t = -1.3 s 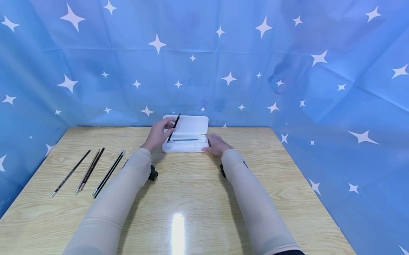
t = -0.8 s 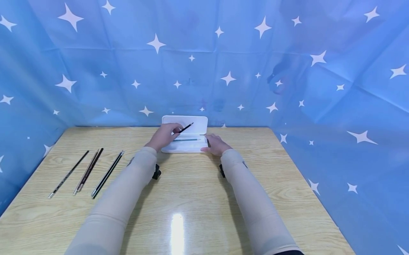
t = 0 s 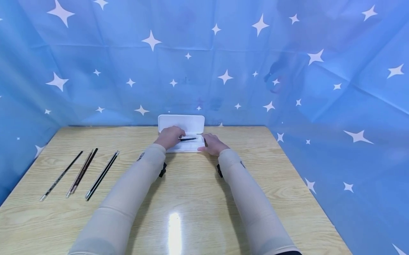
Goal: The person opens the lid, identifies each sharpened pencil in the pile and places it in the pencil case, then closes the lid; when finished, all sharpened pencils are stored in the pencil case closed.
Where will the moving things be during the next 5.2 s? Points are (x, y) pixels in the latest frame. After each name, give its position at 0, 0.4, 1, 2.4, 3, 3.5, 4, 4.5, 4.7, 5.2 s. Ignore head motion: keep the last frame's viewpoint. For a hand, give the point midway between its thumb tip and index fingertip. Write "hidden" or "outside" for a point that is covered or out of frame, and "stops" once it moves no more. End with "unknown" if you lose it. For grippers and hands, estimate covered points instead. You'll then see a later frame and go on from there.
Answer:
dark striped sharpened pencil: (101, 174) (101, 174) (101, 174) (101, 174) (101, 174) (101, 174) (94, 181) (95, 181) (95, 180) (98, 170)
left hand: (188, 139) (183, 137) (168, 138) (129, 141) (114, 149) (112, 162) (111, 166) (110, 166) (109, 167) (114, 159)

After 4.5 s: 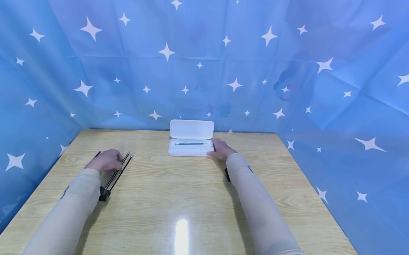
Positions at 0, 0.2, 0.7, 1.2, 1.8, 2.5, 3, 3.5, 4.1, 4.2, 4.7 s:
dark striped sharpened pencil: (116, 174) (116, 173) (118, 164) (126, 157) (136, 148) (148, 139) (159, 133) (167, 128) (179, 127) (180, 128) (185, 132)
left hand: (125, 166) (124, 166) (129, 159) (138, 152) (146, 143) (158, 135) (168, 128) (175, 124) (186, 124) (188, 125) (192, 131)

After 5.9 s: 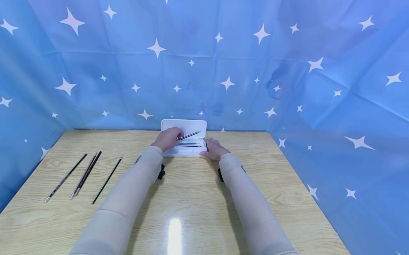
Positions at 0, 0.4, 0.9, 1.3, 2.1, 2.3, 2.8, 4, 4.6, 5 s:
red sharpened pencil: (84, 176) (84, 176) (84, 176) (84, 176) (84, 176) (84, 176) (84, 176) (77, 179) (74, 180) (78, 180)
left hand: (186, 140) (182, 137) (168, 136) (152, 137) (116, 142) (107, 145) (97, 154) (90, 169) (91, 166) (94, 166)

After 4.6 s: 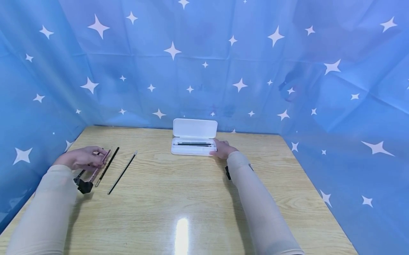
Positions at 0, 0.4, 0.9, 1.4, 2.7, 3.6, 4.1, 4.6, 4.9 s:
red sharpened pencil: (99, 167) (101, 168) (112, 166) (125, 159) (154, 137) (166, 125) (174, 124) stops
left hand: (109, 160) (112, 160) (121, 158) (132, 148) (158, 128) (170, 120) (178, 119) (180, 121) (180, 123)

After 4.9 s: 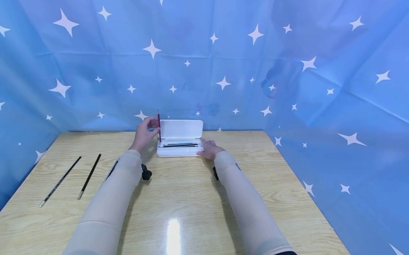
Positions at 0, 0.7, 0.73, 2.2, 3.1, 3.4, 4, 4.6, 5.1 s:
white pencil case with hinged lid: (180, 138) (180, 138) (180, 138) (180, 139) (180, 142) (179, 145) stops
red sharpened pencil: (160, 127) (172, 133) (175, 135) (180, 145) (180, 145) (180, 145) hidden hidden hidden
left hand: (164, 124) (168, 126) (167, 126) (166, 125) (164, 128) (165, 133) (167, 141) (167, 144) (168, 145)
right hand: (204, 144) (204, 144) (204, 144) (205, 141) (206, 130) (204, 135) (203, 141) (202, 144) (202, 145)

